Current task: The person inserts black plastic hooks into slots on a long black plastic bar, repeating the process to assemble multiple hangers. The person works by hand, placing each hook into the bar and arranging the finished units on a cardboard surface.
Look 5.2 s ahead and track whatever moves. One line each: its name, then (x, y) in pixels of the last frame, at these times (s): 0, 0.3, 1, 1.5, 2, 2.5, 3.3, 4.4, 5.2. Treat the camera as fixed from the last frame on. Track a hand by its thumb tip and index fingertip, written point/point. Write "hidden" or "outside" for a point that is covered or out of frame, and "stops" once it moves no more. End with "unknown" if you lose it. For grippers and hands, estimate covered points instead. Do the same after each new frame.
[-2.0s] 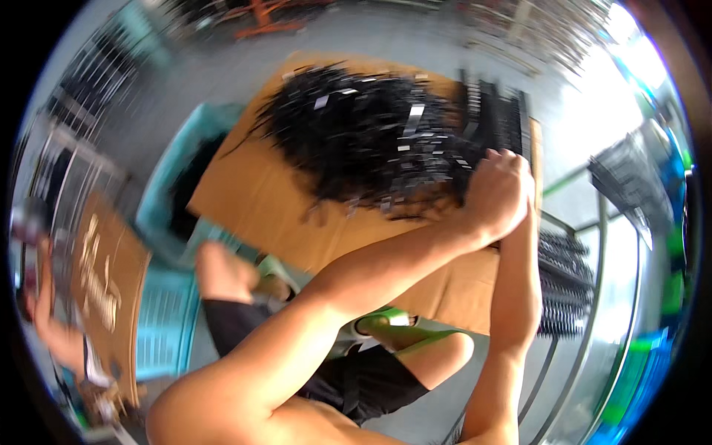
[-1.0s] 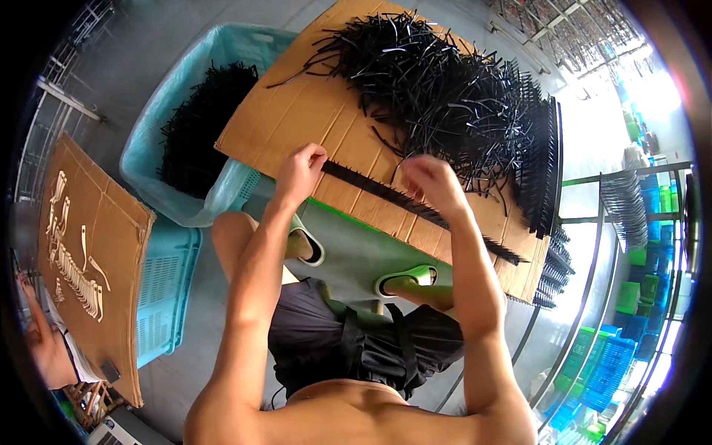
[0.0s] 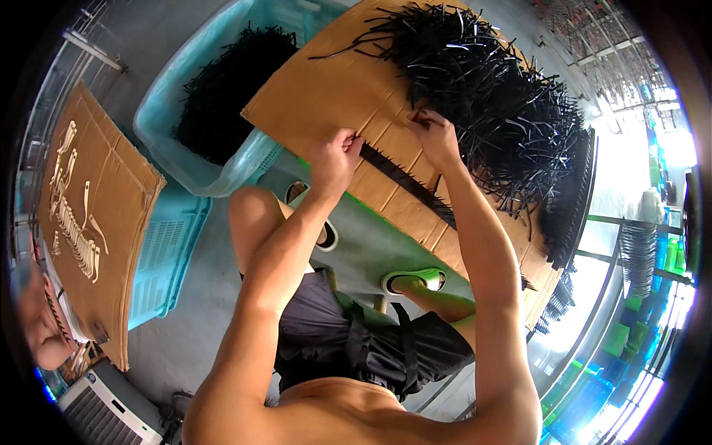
long black slotted bar: (448, 214) (447, 210) (446, 210) (441, 203) (442, 212) (438, 206) (432, 218) stops
black plastic hook: (421, 118) (392, 112) (383, 111) (372, 111) (353, 105) (359, 104) stops
black plastic hook: hidden (406, 116) (394, 121) (406, 118) (373, 126) (373, 110) stops
black plastic hook: hidden hidden hidden hidden hidden hidden hidden (412, 131) (388, 123)
left hand: (360, 139)/(354, 135) (360, 139)/(354, 135) (357, 140)/(354, 137) (368, 143)/(365, 141) (356, 144)/(353, 141) (379, 151)/(369, 148) (374, 152)/(366, 151) (368, 150)/(365, 148) (381, 159)/(377, 157)
right hand: (407, 120)/(410, 116) (371, 125)/(374, 129) (365, 129)/(371, 128) (380, 124)/(380, 127) (358, 136)/(365, 131) (439, 161)/(433, 153) (435, 154)/(435, 148) (387, 139)/(388, 139) (394, 145)/(397, 144)

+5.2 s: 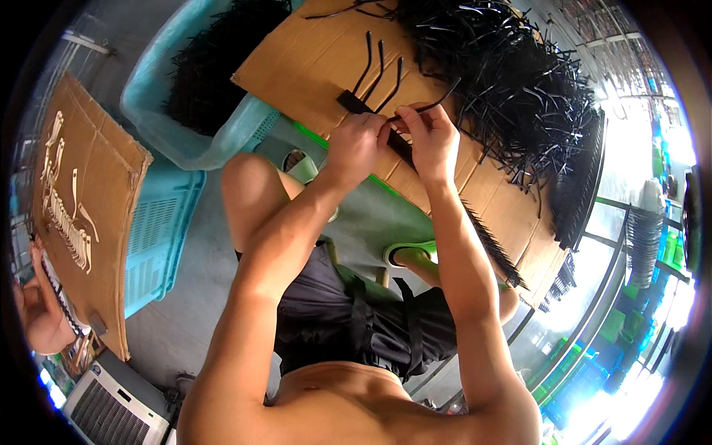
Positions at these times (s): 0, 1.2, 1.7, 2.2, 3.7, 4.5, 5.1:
long black slotted bar: (443, 186) (423, 154) (415, 153) (413, 151) (408, 140) (408, 149) (420, 178)
black plastic hook: (367, 65) (372, 51) (362, 50) (360, 48) (369, 47) (359, 51) (331, 51)
black plastic hook: (379, 73) (383, 57) (373, 57) (372, 54) (378, 54) (369, 58) (343, 59)
black plastic hook: (396, 88) (396, 70) (387, 68) (385, 65) (393, 65) (383, 68) (358, 71)
black plastic hook: (429, 106) (406, 79) (396, 77) (396, 73) (403, 72) (393, 77) (371, 81)
black plastic hook: hidden hidden hidden hidden (417, 88) (400, 91) (388, 95)
left hand: (388, 126)/(384, 124) (396, 120)/(388, 115) (389, 112)/(383, 108) (388, 115)/(383, 113) (392, 117)/(385, 113) (378, 115)/(376, 111) (380, 131)/(371, 124)
right hand: (402, 110)/(405, 109) (470, 116)/(486, 120) (427, 102)/(442, 114) (446, 103)/(453, 108) (400, 94)/(403, 85) (385, 101)/(387, 97) (423, 113)/(426, 107)

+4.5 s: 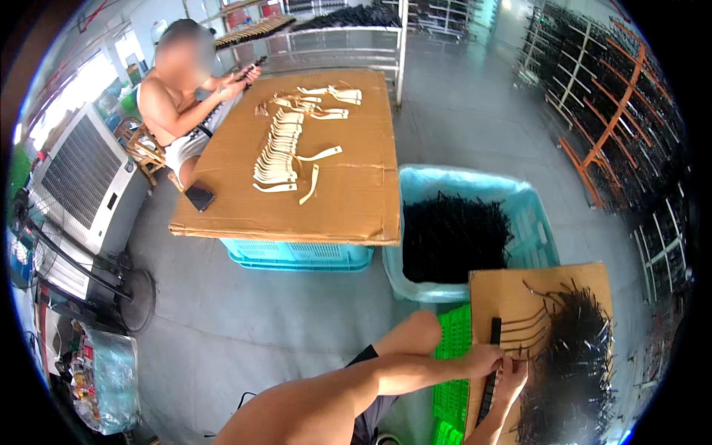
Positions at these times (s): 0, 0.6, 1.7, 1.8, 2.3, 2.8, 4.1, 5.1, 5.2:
long black slotted bar: (488, 392) (482, 411) (484, 399) (486, 402) (480, 410) (479, 410) (480, 410) (480, 403) (479, 403)
black plastic hook: (524, 319) (517, 309) (524, 312) (525, 312) (523, 306) (522, 299) (519, 297) (516, 280) (516, 279)
black plastic hook: (524, 328) (517, 319) (524, 321) (525, 321) (524, 315) (522, 308) (520, 305) (517, 288) (518, 287)
black plastic hook: (524, 339) (515, 332) (525, 334) (525, 334) (524, 328) (522, 321) (520, 318) (518, 300) (518, 299)
black plastic hook: (523, 348) (515, 342) (524, 343) (525, 343) (523, 337) (521, 332) (520, 328) (518, 309) (518, 308)
black plastic hook: (520, 359) (514, 357) (523, 355) (524, 355) (522, 351) (519, 347) (519, 343) (518, 324) (519, 323)
black plastic hook: hidden hidden hidden hidden (520, 370) (523, 369) (516, 359) (516, 339) (517, 339)
black plastic hook: hidden hidden hidden hidden hidden hidden (521, 375) (515, 349) (516, 348)
right hand: (509, 358)/(510, 357) (515, 380)/(518, 377) (521, 370)/(520, 356) (527, 376)/(529, 362) (518, 365)/(517, 366) (505, 363)/(507, 364) (503, 366)/(503, 373) (510, 365)/(510, 365) (508, 365)/(508, 365)

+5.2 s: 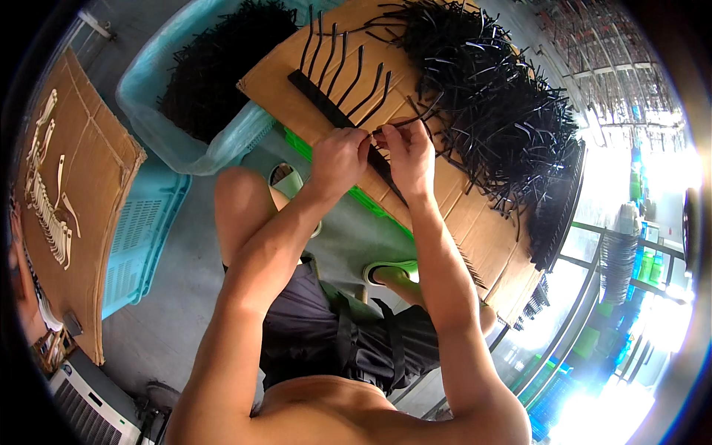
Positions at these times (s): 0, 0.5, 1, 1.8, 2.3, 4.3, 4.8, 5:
long black slotted bar: (397, 188) (395, 181) (395, 179) (389, 173) (393, 175) (389, 172) (385, 168) (384, 164)
black plastic hook: (308, 40) (299, 33) (300, 34) (297, 33) (296, 34) (289, 26) stops
black plastic hook: (318, 46) (308, 40) (309, 39) (306, 38) (304, 39) (297, 31) stops
black plastic hook: (332, 56) (320, 49) (322, 49) (318, 49) (314, 48) (306, 40) stops
black plastic hook: (342, 63) (330, 57) (332, 56) (328, 55) (323, 55) (314, 46) (317, 45) (315, 41)
black plastic hook: (357, 77) (345, 69) (347, 68) (343, 66) (337, 66) (327, 58) (330, 57) (328, 52)
black plastic hook: (372, 93) (359, 84) (360, 83) (358, 81) (351, 80) (340, 70) (345, 70) (342, 63)
black plastic hook: (380, 103) (369, 92) (370, 92) (366, 91) (360, 90) (349, 78) (354, 77) (351, 72)
black plastic hook: (415, 119) (380, 107) (383, 106) (379, 104) (373, 103) (363, 91) (368, 90) (364, 83)
black plastic hook: hidden (413, 125) (422, 141) (401, 128) (381, 107) (372, 102) (378, 101) (373, 95)
left hand: (366, 140)/(364, 137) (358, 133)/(352, 134) (372, 140)/(365, 135) (367, 138)/(365, 137) (365, 138)/(361, 136) (378, 155)/(369, 149) (380, 151)/(373, 147) (379, 146)/(371, 142)
right hand: (387, 128)/(389, 127) (404, 111)/(400, 104) (407, 155)/(409, 157) (383, 134)/(386, 130) (375, 135)/(381, 130) (430, 140)/(441, 139) (443, 173)/(451, 162) (436, 162)/(438, 154)

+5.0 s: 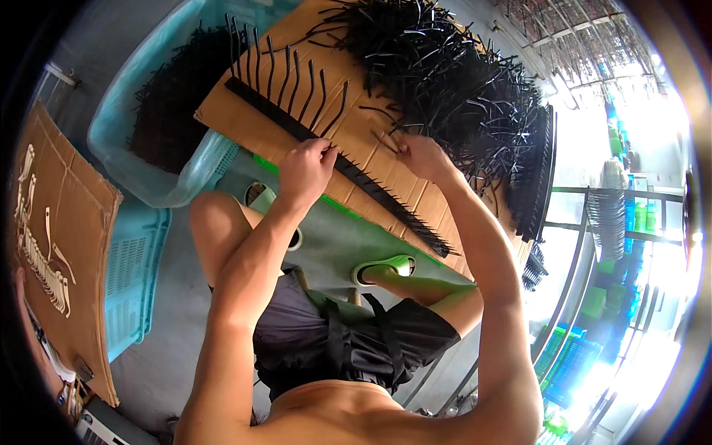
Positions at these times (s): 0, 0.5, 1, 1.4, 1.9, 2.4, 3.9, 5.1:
long black slotted bar: (345, 166) (349, 166) (348, 168) (349, 167) (349, 167) (329, 153) stops
black plastic hook: (231, 47) (231, 52) (231, 51) (230, 50) (231, 51) (210, 38) (208, 37) hidden
black plastic hook: (238, 50) (238, 55) (239, 54) (238, 54) (238, 55) (217, 42) (214, 41) hidden
black plastic hook: (248, 56) (248, 60) (247, 60) (247, 59) (246, 59) (226, 46) (223, 46) hidden
black plastic hook: (258, 60) (258, 62) (256, 63) (257, 62) (256, 62) (234, 50) (230, 50) hidden
black plastic hook: (273, 68) (273, 68) (271, 67) (271, 67) (269, 68) (246, 56) (241, 57) hidden
black plastic hook: (287, 77) (288, 74) (287, 74) (287, 74) (284, 75) (258, 63) (253, 61) hidden
black plastic hook: (297, 83) (299, 80) (297, 80) (297, 80) (294, 80) (267, 67) (261, 66) hidden
black plastic hook: (311, 91) (314, 90) (312, 89) (312, 89) (309, 89) (282, 75) (274, 72) (276, 68)
black plastic hook: (323, 101) (327, 99) (325, 98) (324, 98) (321, 97) (293, 81) (285, 79) (287, 75)
black plastic hook: (339, 112) (345, 110) (342, 110) (342, 109) (340, 109) (310, 92) (301, 88) (304, 84)
black plastic hook: (388, 144) (367, 128) (353, 124) (349, 120) (347, 119) (317, 102) (308, 97) (311, 94)
black plastic hook: (397, 140) (382, 127) (374, 129) (386, 130) (367, 139) (334, 113) (325, 110) (328, 105)
black plastic hook: hidden hidden hidden hidden hidden (383, 109) (339, 120) (343, 116)
right hand: (399, 154)/(400, 146) (349, 132)/(352, 135) (338, 141)/(344, 136) (356, 141)/(360, 140) (348, 148)/(353, 146) (392, 125)/(394, 121) (367, 134)/(372, 128) (358, 136)/(360, 134)

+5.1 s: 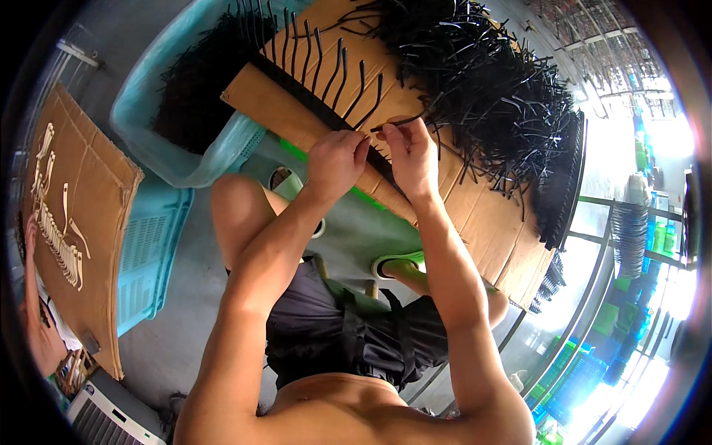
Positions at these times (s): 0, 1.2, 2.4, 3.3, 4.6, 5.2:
long black slotted bar: (358, 145) (351, 122) (332, 119) (335, 121) stops
black plastic hook: (405, 121) (391, 106) hidden hidden hidden hidden
left hand: (366, 141)/(362, 138) (393, 150)/(382, 146) (375, 142)/(368, 141) (122, 179)/(135, 166) (71, 251)/(68, 236) (367, 154)/(364, 149)
right hand: (389, 127)/(391, 125) (418, 122)/(418, 124) (406, 120)/(408, 116) (404, 120)/(406, 123) (404, 135)/(404, 134) (407, 134)/(408, 132)

